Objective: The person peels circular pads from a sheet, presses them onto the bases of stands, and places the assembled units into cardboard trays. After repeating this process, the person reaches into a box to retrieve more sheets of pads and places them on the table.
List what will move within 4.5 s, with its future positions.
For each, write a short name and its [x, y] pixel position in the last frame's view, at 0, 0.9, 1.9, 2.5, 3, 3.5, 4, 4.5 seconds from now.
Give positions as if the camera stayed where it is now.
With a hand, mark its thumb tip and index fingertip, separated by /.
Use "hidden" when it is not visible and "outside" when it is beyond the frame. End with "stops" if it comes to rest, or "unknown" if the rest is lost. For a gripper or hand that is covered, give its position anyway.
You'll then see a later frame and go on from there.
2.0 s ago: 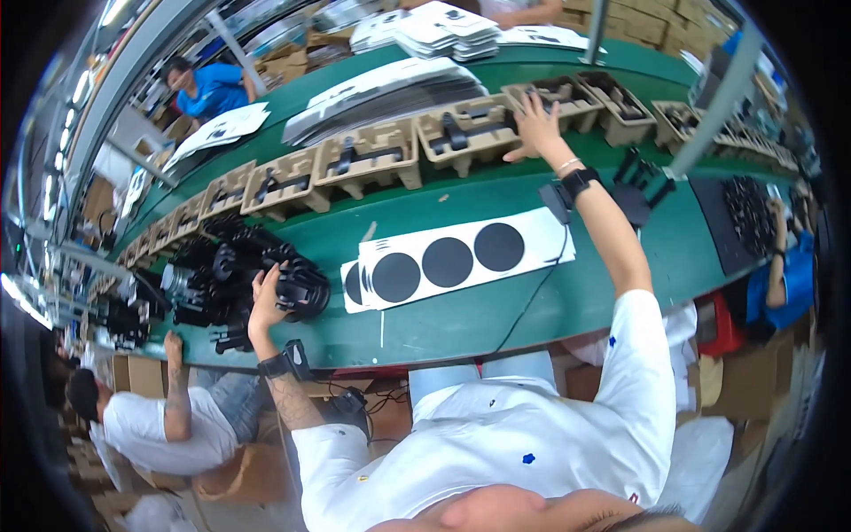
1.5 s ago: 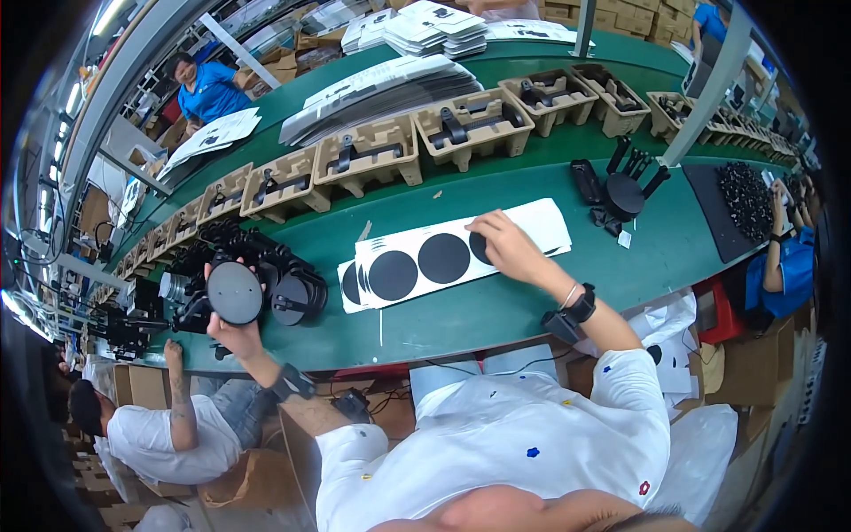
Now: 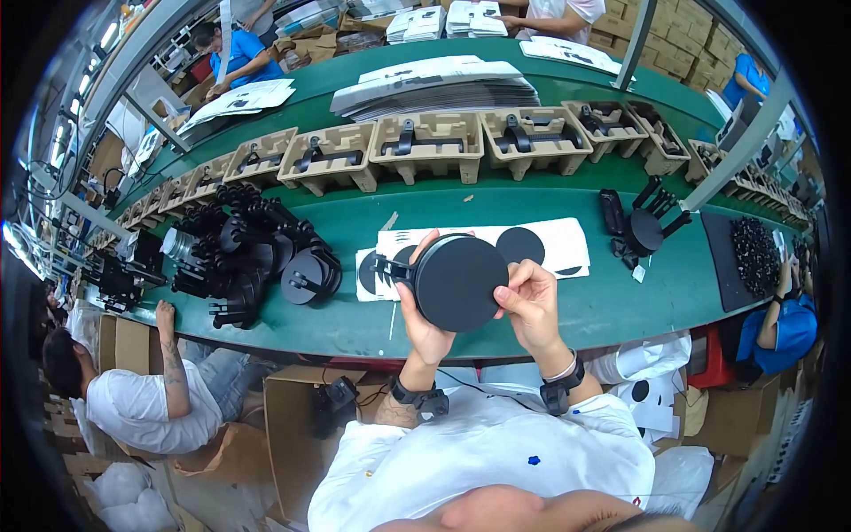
black round-base stand: [455, 282] [423, 290] [402, 244] [477, 133] [460, 140] stops
black circular pad: [463, 283] [434, 291] [424, 241] hidden hidden hidden hidden hidden
black circular pad: [406, 258] [406, 258] [406, 258] [406, 258] [387, 268] [299, 266] [375, 298] [423, 280]
left hand: [389, 280]/[433, 235] [413, 313]/[412, 244] [419, 300]/[444, 256] [403, 290]/[385, 274] [401, 279]/[389, 272] [281, 277]/[292, 282] [324, 311]/[330, 310] [288, 296]/[258, 262]
right hand: [495, 293]/[511, 294] [467, 295]/[485, 297] [452, 258]/[453, 236] [481, 122]/[492, 120] [422, 251]/[439, 207] [407, 288]/[412, 249] [397, 306]/[387, 305] [433, 283]/[431, 277]

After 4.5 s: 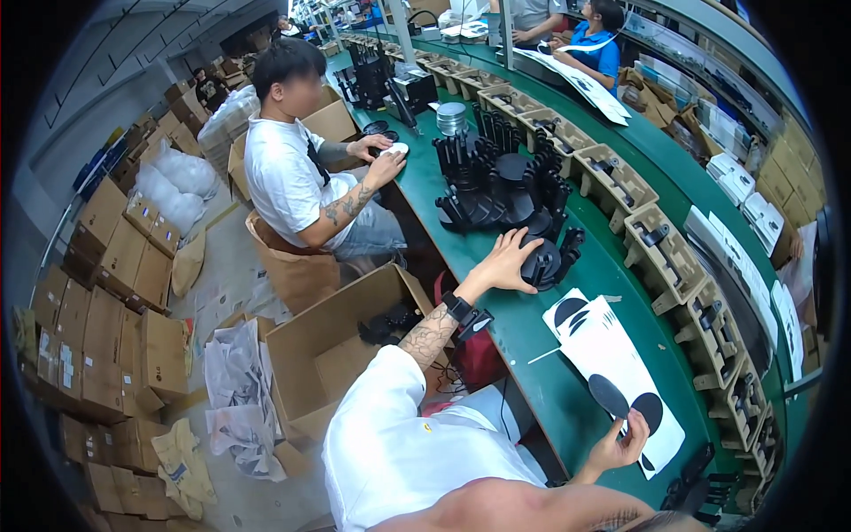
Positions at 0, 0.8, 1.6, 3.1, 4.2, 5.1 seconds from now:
black round-base stand: [539, 262] [575, 329] [598, 357] [589, 355] [693, 293] [694, 288]
black round-base stand: hidden [565, 256] [565, 256] [565, 256] [517, 221] [499, 199]
black circular pad: [609, 396] [611, 367] [606, 363] [591, 361] hidden hidden
left hand: [531, 289]/[543, 241] [568, 302]/[609, 283] [594, 343]/[628, 313] [566, 346]/[574, 332] [503, 255]/[507, 211] [480, 193]/[485, 172]
right hand: [624, 417]/[631, 416] [632, 400]/[639, 403] [620, 397]/[625, 404] [589, 371]/[609, 362] [679, 293]/[694, 296] [628, 435]/[632, 435]

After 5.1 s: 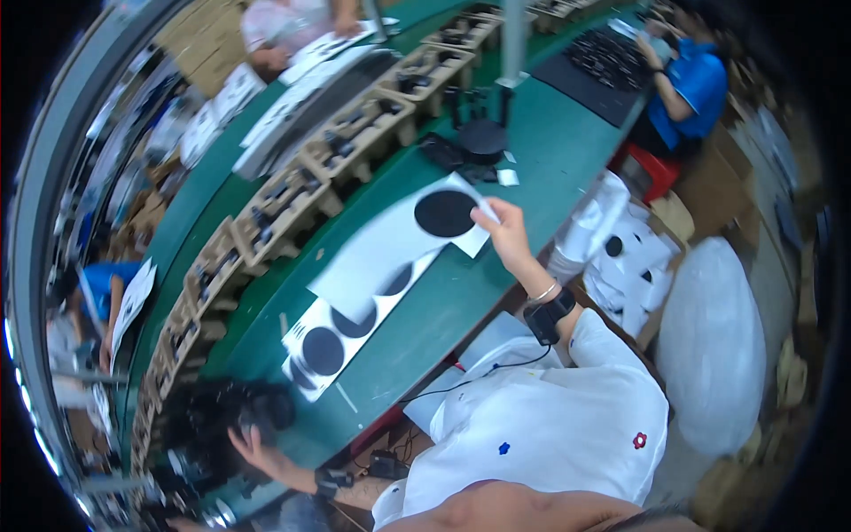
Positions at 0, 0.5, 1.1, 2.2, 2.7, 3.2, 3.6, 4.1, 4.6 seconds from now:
black round-base stand: [253, 423] [271, 439] [286, 367] [240, 416] [208, 453] [218, 454] [214, 460] [209, 454] [232, 413]
black circular pad: [392, 278] [392, 278] [359, 289] [300, 364] [278, 404] [263, 422] [255, 432] [239, 432] [251, 388]
white pad backing sheet: [396, 245] [645, 268] hidden hidden hidden hidden hidden hidden hidden
left hand: [253, 432]/[231, 425] [267, 475]/[228, 437] [286, 359]/[286, 332] [269, 393]/[279, 344] [261, 413]/[266, 356] [283, 426]/[261, 366] [285, 436]/[259, 377] [249, 433]/[239, 382] [299, 382]/[285, 366]
right hand: [468, 218]/[468, 212] [634, 286]/[637, 282] [375, 280]/[351, 282] [346, 321]/[356, 319] [328, 359]/[338, 356] [320, 374]/[330, 369] [307, 384]/[322, 380] [307, 425]/[289, 417] [296, 379]/[286, 363]

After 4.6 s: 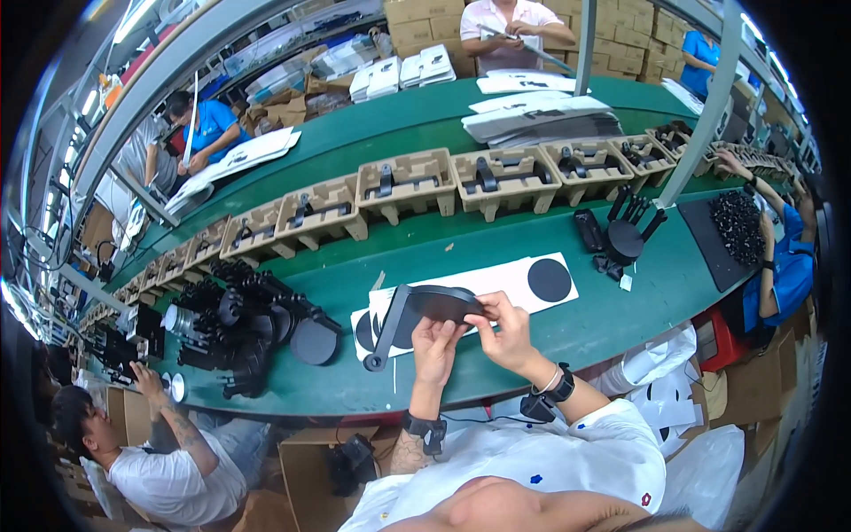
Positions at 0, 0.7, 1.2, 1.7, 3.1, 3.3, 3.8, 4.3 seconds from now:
black round-base stand: [439, 305] [450, 159] [445, 170] stops
black round-base stand: [314, 340] [323, 336] [308, 339] [379, 337] [396, 347] [393, 348] [378, 354] [349, 357]
black circular pad: [463, 300] [463, 300] [463, 300] [443, 314] [415, 345] [417, 347] [408, 352] [381, 352]
left hand: [452, 324]/[445, 303] [331, 348]/[297, 331] [330, 348]/[295, 322] [350, 343]/[348, 315] [317, 364]/[347, 313] [314, 363]/[347, 313] [325, 373]/[332, 314] [316, 378]/[312, 320]
right hand: [470, 317]/[473, 298] [462, 156]/[461, 136] [443, 194]/[453, 182] [425, 321]/[412, 312] [413, 348]/[424, 345] [408, 348]/[418, 347] [394, 357]/[405, 354] [396, 341]/[408, 325]

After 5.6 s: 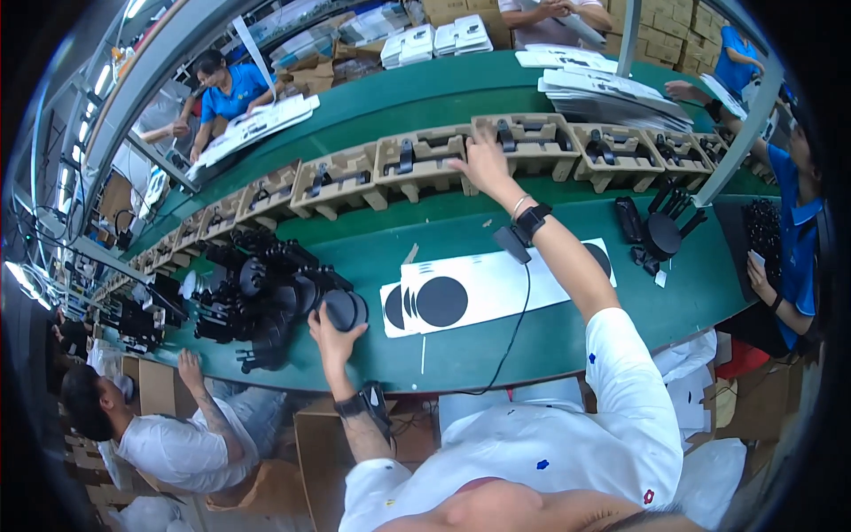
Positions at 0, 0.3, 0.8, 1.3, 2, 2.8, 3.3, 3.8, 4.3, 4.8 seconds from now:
black round-base stand: [340, 310] [338, 305] [326, 316] [373, 287] [353, 297] [379, 321] [366, 326] [355, 319] [339, 319] [363, 310]
black circular pad: [441, 301] [441, 301] [427, 305] [426, 309] [439, 284] [417, 318] [406, 323] [388, 315] [377, 315] hidden
left hand: [362, 332]/[321, 304] [366, 320]/[324, 293] [354, 319]/[310, 302] [399, 297]/[349, 269] [380, 305]/[343, 276] [327, 321]/[394, 277] [353, 342]/[393, 285] [354, 337]/[373, 287] [316, 339]/[358, 289] [379, 335]/[376, 313]
right hand: [453, 163]/[469, 146] [462, 188]/[469, 158] [430, 296]/[416, 286] [427, 297]/[413, 288] [445, 273]/[457, 263] [436, 322]/[446, 321] [422, 327]/[434, 324] [397, 316]/[413, 306] [379, 323]/[388, 295] [401, 301]/[395, 274]

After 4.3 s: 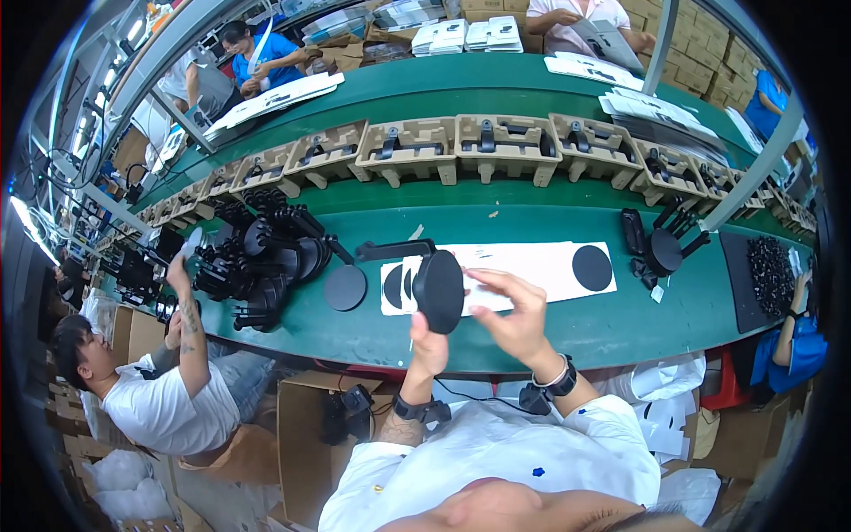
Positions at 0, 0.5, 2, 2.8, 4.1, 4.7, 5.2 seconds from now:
black round-base stand: [437, 290] [450, 283] [462, 139] [547, 138] stops
black round-base stand: [346, 287] [346, 287] [314, 283] [352, 294] [384, 284] [380, 278] [325, 290]
black circular pad: [592, 267] [592, 267] [592, 267] [546, 266] [566, 280] [445, 294] [357, 296]
white pad backing sheet: [512, 269] [512, 269] [512, 269] [512, 269] [471, 282] [458, 263] [458, 263]
left hand: [402, 310]/[441, 261] [450, 312]/[447, 288] [315, 289]/[313, 267] [354, 294]/[365, 283] [378, 273]/[388, 268] [352, 270]/[395, 257] [328, 286]/[386, 272]
right hand: [470, 299]/[485, 271] [484, 279]/[482, 251] [451, 166]/[471, 135] [509, 269]/[520, 242] [585, 275]/[585, 267] [485, 302]/[482, 297] [409, 305]/[403, 299]

